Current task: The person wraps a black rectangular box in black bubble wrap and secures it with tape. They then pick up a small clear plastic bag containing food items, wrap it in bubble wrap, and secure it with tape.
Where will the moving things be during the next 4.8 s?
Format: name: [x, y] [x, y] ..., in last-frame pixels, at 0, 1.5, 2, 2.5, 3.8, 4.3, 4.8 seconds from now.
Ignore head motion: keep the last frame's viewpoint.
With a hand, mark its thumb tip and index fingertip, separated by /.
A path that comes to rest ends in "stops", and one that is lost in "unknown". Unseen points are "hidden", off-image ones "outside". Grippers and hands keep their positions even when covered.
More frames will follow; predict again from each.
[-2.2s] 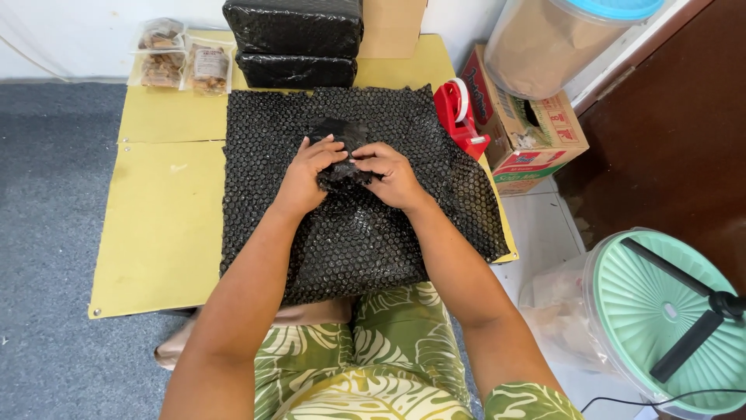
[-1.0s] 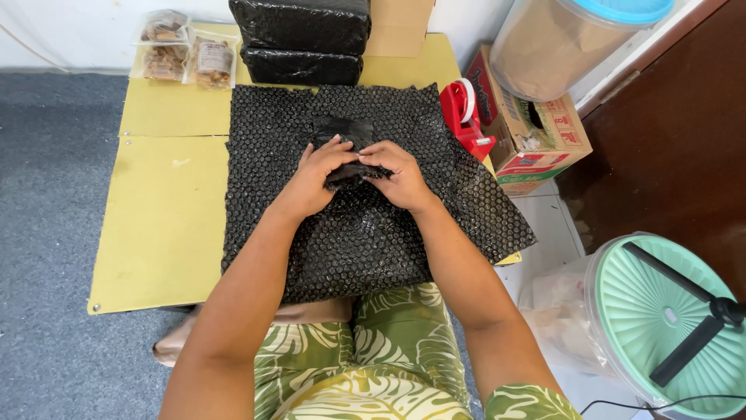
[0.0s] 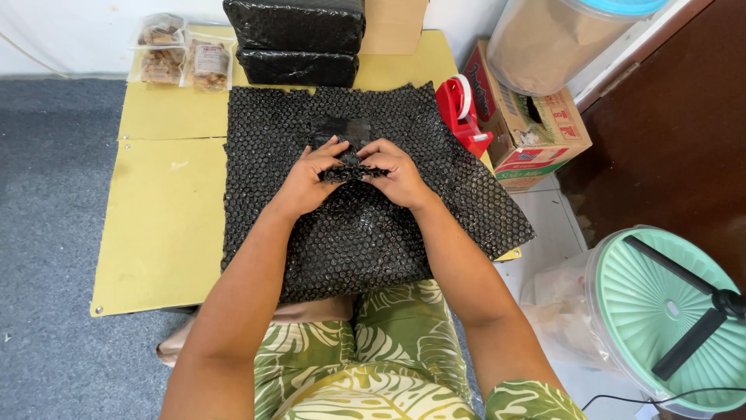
small black bubble-wrapped packet: [347, 149] [348, 148] [347, 147] [341, 143] [361, 127] [353, 120] [358, 115]
left hand: [347, 182]/[346, 174] [344, 172]/[351, 167] [340, 172]/[352, 159] [341, 170]/[346, 160] [341, 164]/[317, 127] [342, 163]/[321, 132] [352, 167]/[344, 144]
right hand: [359, 176]/[358, 169] [357, 182]/[365, 180] [357, 183]/[361, 178] [356, 180]/[359, 155] [354, 165]/[368, 135] [355, 172]/[363, 147] [354, 168]/[363, 145]

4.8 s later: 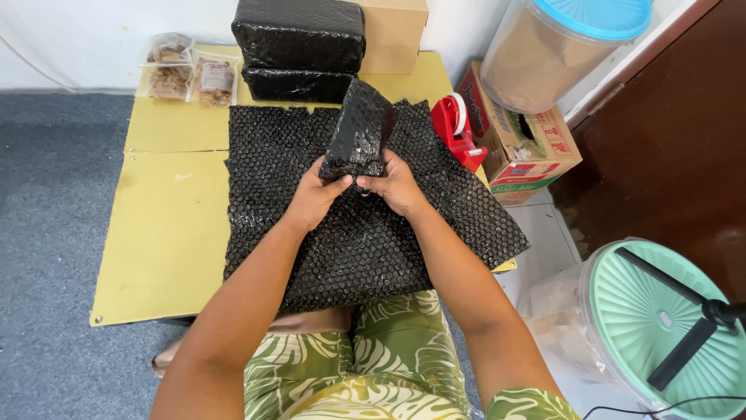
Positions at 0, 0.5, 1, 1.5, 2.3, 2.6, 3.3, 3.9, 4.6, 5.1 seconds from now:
small black bubble-wrapped packet: [359, 131] [341, 122] [354, 165] [341, 208] [349, 215] [351, 217] [349, 215] [352, 219] stops
left hand: [353, 180]/[346, 158] [324, 154]/[317, 147] [323, 158]/[319, 146] [342, 174]/[331, 159] [349, 182]/[342, 166] [350, 183]/[343, 168] [340, 179]/[341, 173] [342, 186]/[339, 179] stops
right hand: [355, 181]/[364, 159] [369, 164]/[371, 144] [384, 151]/[385, 131] [380, 150]/[357, 162] [382, 143]/[354, 166] [358, 167]/[359, 171] [357, 177]/[359, 175] [362, 175]/[367, 176] [490, 119]/[493, 125] [472, 134]/[477, 136]

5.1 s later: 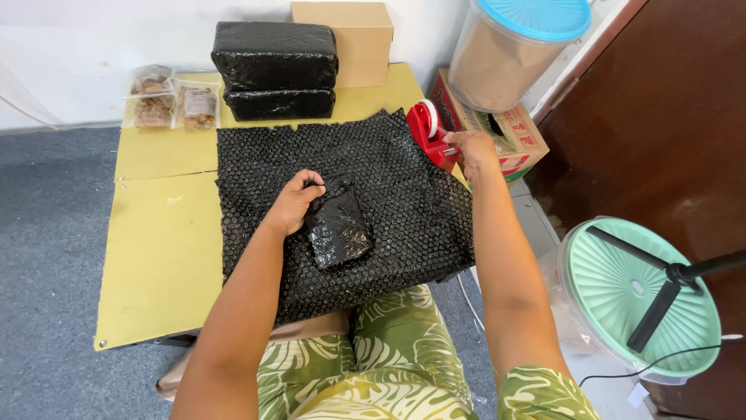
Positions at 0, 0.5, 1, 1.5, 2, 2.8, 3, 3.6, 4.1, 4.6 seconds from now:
strip of clear tape: hidden [459, 154] [452, 164] [473, 121] [345, 145] [330, 156] [333, 160] [335, 164] [337, 168] [334, 171]
left hand: [325, 193]/[323, 186] [324, 193]/[320, 186] [325, 193]/[321, 185] [318, 192]/[316, 185] [327, 194]/[321, 164] [333, 199]/[331, 160] [331, 197]/[331, 159] [332, 196]/[333, 164] [330, 200]/[333, 178] [329, 199]/[333, 181]
right hand: [441, 135]/[446, 136] [455, 154]/[462, 155] [448, 164]/[450, 165] [471, 125]/[467, 131] [348, 146]/[348, 130] [336, 170]/[347, 132] [333, 171]/[342, 136] [333, 171]/[339, 145] [340, 167]/[348, 162] [335, 175]/[335, 162]

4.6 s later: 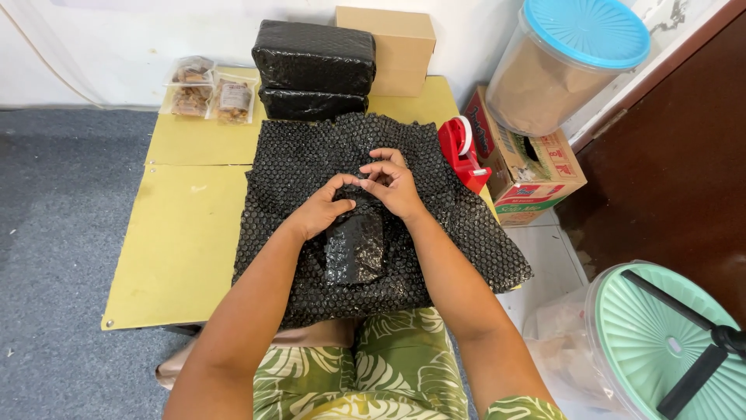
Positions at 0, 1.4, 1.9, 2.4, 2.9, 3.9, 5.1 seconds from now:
small black bubble-wrapped packet: [354, 238] [354, 240] [354, 239] [354, 239] [355, 239] [355, 240] [343, 202]
strip of clear tape: [360, 177] [361, 180] [360, 180] [360, 180] [361, 181] [364, 180] [398, 161]
left hand: [352, 206]/[359, 187] [353, 206]/[362, 187] [354, 206]/[361, 189] [353, 206]/[361, 189] [354, 206]/[361, 189] [352, 207]/[362, 186] [321, 173]/[302, 145]
right hand: [361, 182]/[362, 168] [361, 186]/[362, 173] [361, 185]/[362, 174] [362, 186]/[363, 176] [361, 185]/[362, 177] [366, 184]/[364, 170] [400, 151]/[402, 152]

